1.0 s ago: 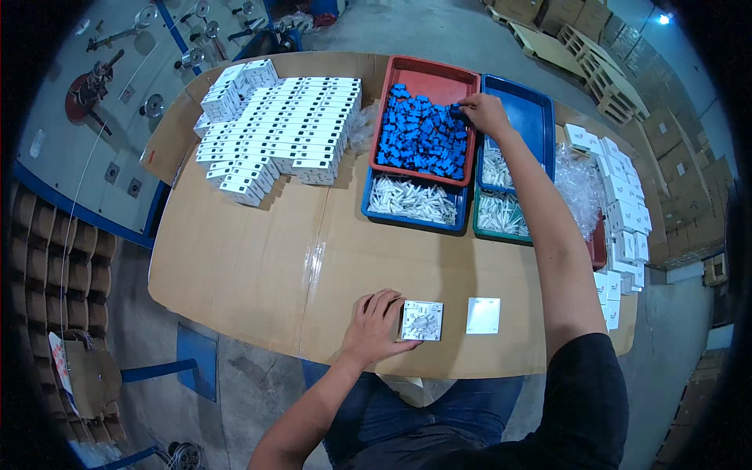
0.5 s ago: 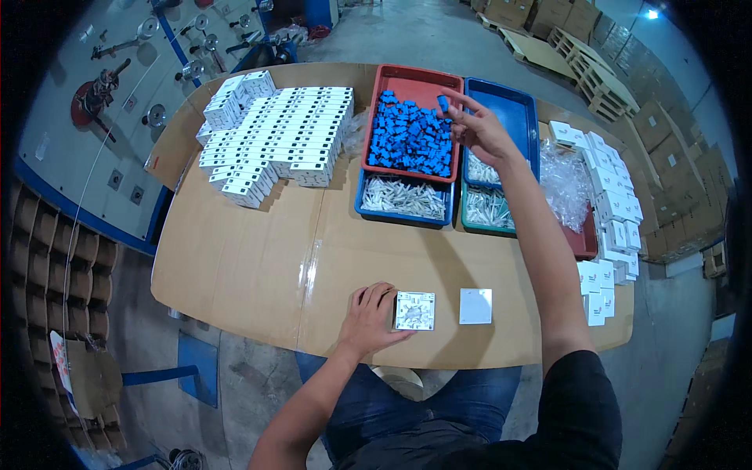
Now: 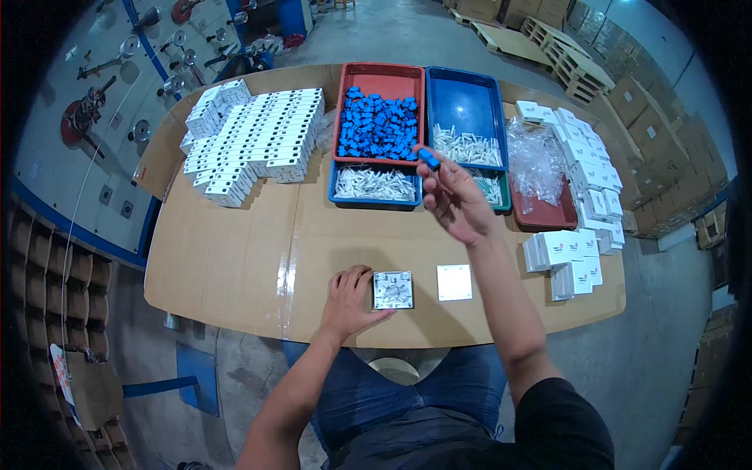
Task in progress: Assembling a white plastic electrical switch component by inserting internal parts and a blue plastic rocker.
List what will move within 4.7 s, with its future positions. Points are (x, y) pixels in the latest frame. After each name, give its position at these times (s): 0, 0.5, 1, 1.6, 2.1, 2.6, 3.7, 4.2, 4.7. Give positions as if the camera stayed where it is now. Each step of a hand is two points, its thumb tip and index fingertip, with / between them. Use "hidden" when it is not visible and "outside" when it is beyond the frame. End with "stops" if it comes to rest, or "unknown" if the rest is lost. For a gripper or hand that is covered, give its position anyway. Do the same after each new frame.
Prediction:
small blue plastic rocker: (429, 159) (424, 202) (422, 222) (406, 234) (378, 275) (380, 275) (375, 269) (420, 309) (429, 319)
white square switch housing: (392, 290) (392, 290) (392, 290) (392, 290) (392, 290) (392, 290) (386, 283) (404, 324) (411, 332)
white square plastic cover: (455, 282) (455, 282) (455, 282) (455, 282) (455, 282) (455, 282) (449, 291) (478, 330) (476, 346)
left hand: (390, 311)/(371, 274) (389, 311)/(372, 272) (390, 310)/(371, 270) (391, 308)/(369, 270) (391, 308)/(372, 269) (391, 308)/(371, 270) (386, 295)/(370, 265) (380, 315)/(419, 300) (380, 316)/(415, 301)
right hand: (442, 167)/(417, 148) (438, 209)/(417, 181) (433, 227)/(414, 200) (415, 233)/(404, 229) (381, 283)/(382, 270) (384, 284)/(383, 272) (460, 282)/(470, 271) (503, 295)/(469, 288) (508, 299)/(461, 288)

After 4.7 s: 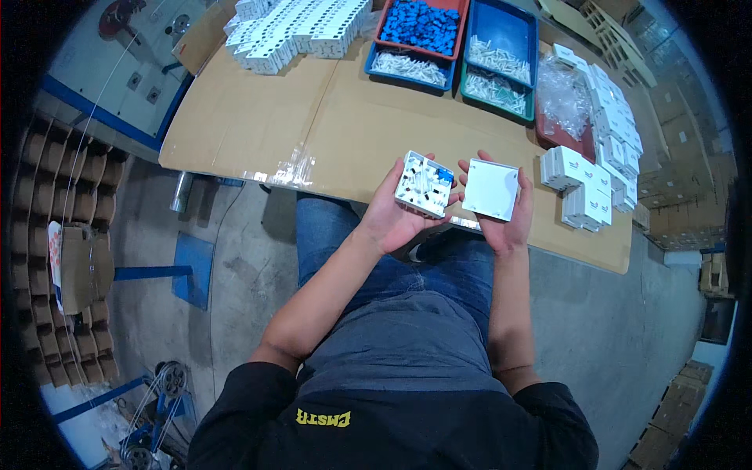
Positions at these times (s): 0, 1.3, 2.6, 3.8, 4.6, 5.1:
white square switch housing: (424, 184) hidden (447, 180) (439, 195) (444, 199) (439, 195)
white square plastic cover: (490, 190) (433, 182) (443, 161) (453, 170) (448, 173) (445, 167)
left hand: (397, 160)/(433, 156) (411, 176)/(440, 184) (426, 184)/(417, 147) (436, 198)/(437, 171) (433, 198)/(436, 177) (426, 184)/(429, 168)
right hand: (523, 169)/(479, 153) (415, 230)/(423, 177) (455, 188)/(462, 169) (448, 207)/(456, 182) (448, 209)/(454, 183) (445, 203)/(451, 181)

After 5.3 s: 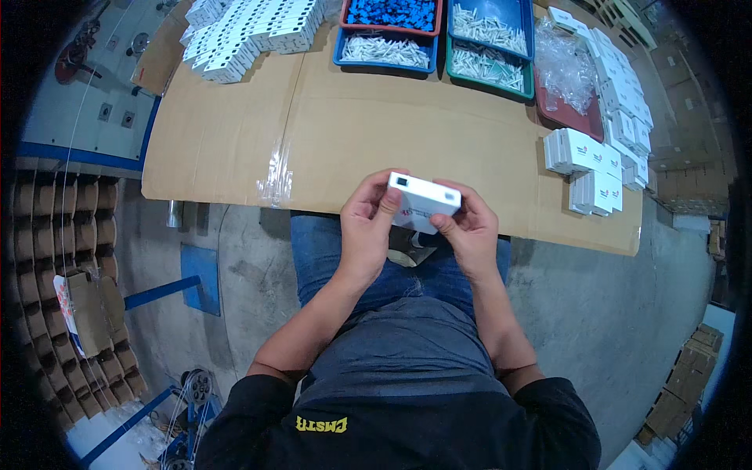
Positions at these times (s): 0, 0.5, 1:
white square switch housing: (424, 196) (411, 179) (445, 184)
white square plastic cover: (419, 209) (411, 189) (440, 187)
left hand: (394, 190)/(399, 174) (406, 185)/(403, 168) (368, 163)/(382, 158)
right hand: (429, 215)/(434, 190) (425, 203)/(433, 183) (441, 195)/(445, 180)

